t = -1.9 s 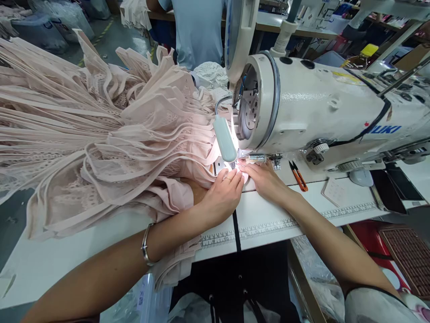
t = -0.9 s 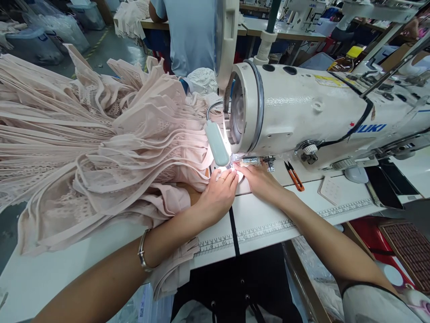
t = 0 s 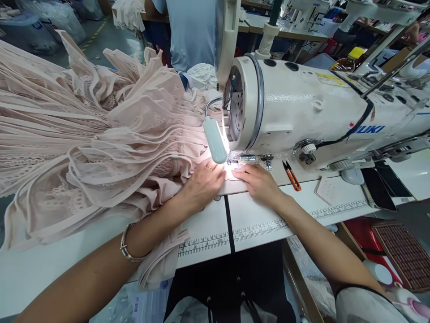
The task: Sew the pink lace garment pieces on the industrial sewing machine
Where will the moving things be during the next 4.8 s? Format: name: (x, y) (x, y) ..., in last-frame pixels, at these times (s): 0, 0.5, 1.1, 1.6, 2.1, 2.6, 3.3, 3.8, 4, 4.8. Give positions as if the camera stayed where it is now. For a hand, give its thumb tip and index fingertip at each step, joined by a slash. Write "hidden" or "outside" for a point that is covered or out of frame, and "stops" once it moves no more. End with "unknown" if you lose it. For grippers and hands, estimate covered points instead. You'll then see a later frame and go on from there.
pink lace garment piece: (227, 173) (229, 172) (229, 173) (229, 171) (227, 169) (226, 165) (228, 162) stops
left hand: (215, 176)/(223, 177) (223, 177)/(228, 181) (223, 179)/(224, 184) (214, 179)/(225, 181) (223, 175)/(225, 177) (226, 175)/(226, 168) (226, 171)/(223, 167) (226, 172)/(225, 165) stops
right hand: (246, 177)/(230, 175) (250, 173)/(235, 174) (244, 180)/(232, 186) (245, 180)/(230, 184) (246, 178)/(229, 176) (245, 176)/(227, 170) (246, 173)/(236, 172) (250, 175)/(231, 168) stops

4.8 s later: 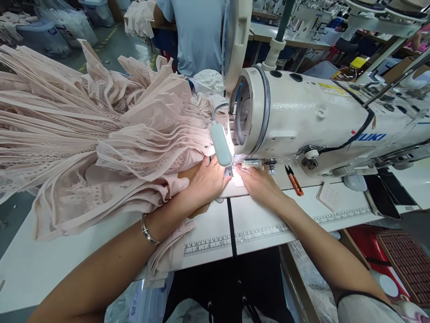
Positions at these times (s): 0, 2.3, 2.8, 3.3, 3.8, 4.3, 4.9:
bundle of pink lace garment pieces: (121, 133) (102, 150) (114, 145) stops
pink lace garment piece: hidden (211, 215) (228, 205) (231, 187) (216, 182) (227, 183) (224, 180)
small pink fabric patch: (329, 196) (329, 196) (329, 196) (329, 196) (332, 198) (258, 179) (239, 181)
left hand: (228, 174)/(228, 165) (127, 122)/(123, 123) (217, 225)/(216, 218) (223, 208)/(237, 200) (225, 193)/(226, 195) (227, 193)/(237, 183) (225, 189)/(231, 190)
right hand: (245, 176)/(233, 168) (220, 218)/(227, 218) (240, 210)/(250, 208) (248, 186)/(247, 169) (327, 193)/(326, 195) (263, 174)/(263, 173) (242, 178)/(243, 181)

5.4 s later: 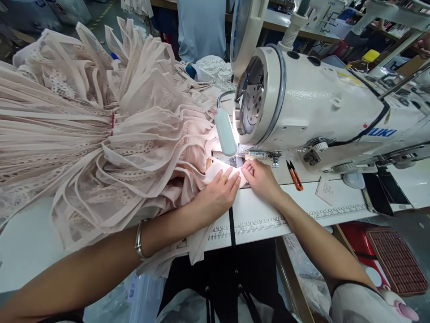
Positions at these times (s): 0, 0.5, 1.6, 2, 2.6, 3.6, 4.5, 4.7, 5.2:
pink lace garment piece: (223, 172) (224, 171) (233, 171) (234, 171) (234, 170) (230, 166) (233, 167) stops
left hand: (228, 188)/(240, 178) (230, 186)/(239, 175) (231, 179)/(235, 175) (232, 179)/(238, 173) (232, 177)/(238, 170) (224, 168)/(224, 174) (229, 173)/(228, 178) (229, 174)/(228, 180) (226, 176)/(230, 175)
right hand: (243, 168)/(245, 173) (244, 169)/(242, 172) (249, 171)/(233, 165) (254, 172)/(234, 164) (246, 168)/(234, 167) (250, 172)/(235, 173) (250, 171)/(239, 176) (251, 173)/(238, 176) (250, 176)/(235, 179)

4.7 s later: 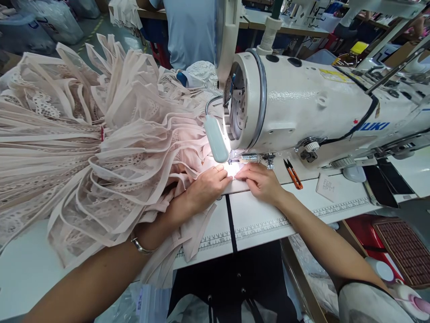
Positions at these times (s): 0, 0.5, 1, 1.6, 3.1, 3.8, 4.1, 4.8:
pink lace garment piece: (229, 170) (230, 170) (229, 169) (227, 165) (229, 161) (229, 160) (229, 160) hidden
left hand: (226, 178)/(226, 184) (223, 181)/(228, 179) (222, 177)/(230, 175) (226, 175)/(227, 170) (226, 167)/(227, 162) stops
right hand: (248, 176)/(235, 180) (248, 179)/(232, 183) (247, 178)/(231, 179) (247, 176)/(228, 171) (253, 174)/(233, 167) (245, 173)/(232, 164) (245, 172)/(233, 164) (251, 169)/(239, 165)

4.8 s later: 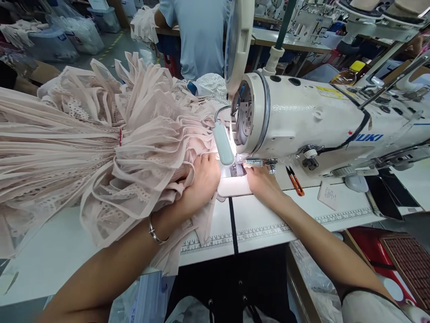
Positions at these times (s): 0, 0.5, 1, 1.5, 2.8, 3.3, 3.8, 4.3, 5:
pink lace garment piece: hidden (219, 196) (227, 184) (228, 187) (226, 175) (224, 177) (236, 182) (236, 179) (237, 178)
small pink fabric patch with writing: (329, 195) (329, 195) (332, 201) (333, 198) (238, 176) (240, 181) (240, 182) (243, 180) (243, 179)
right hand: (254, 174)/(242, 169) (235, 214)/(232, 208) (321, 199)/(320, 194) (333, 193)/(330, 188) (240, 175)/(243, 180) (242, 175)/(242, 181) (245, 181)/(235, 179) (250, 178)/(235, 174) (250, 180)/(233, 172)

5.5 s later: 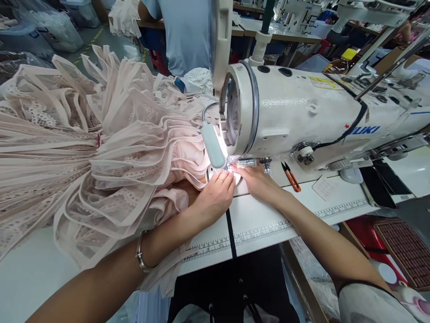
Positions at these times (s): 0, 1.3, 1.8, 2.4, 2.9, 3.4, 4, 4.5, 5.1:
pink lace garment piece: (231, 177) (227, 175) (229, 176) (230, 177) (228, 174) (226, 170) (224, 167) stops
left hand: (227, 185)/(235, 178) (219, 179)/(222, 181) (224, 182)/(226, 186) (220, 185)/(225, 185) (211, 184)/(225, 183) (222, 180)/(226, 177) (226, 175)/(226, 168) (223, 175)/(220, 175) (225, 176)/(222, 169)
right hand: (243, 176)/(229, 177) (245, 180)/(228, 179) (249, 176)/(235, 179) (244, 183)/(233, 190) (247, 183)/(230, 186) (246, 180)/(228, 180) (243, 179)/(226, 173) (243, 173)/(234, 171) (249, 177)/(231, 170)

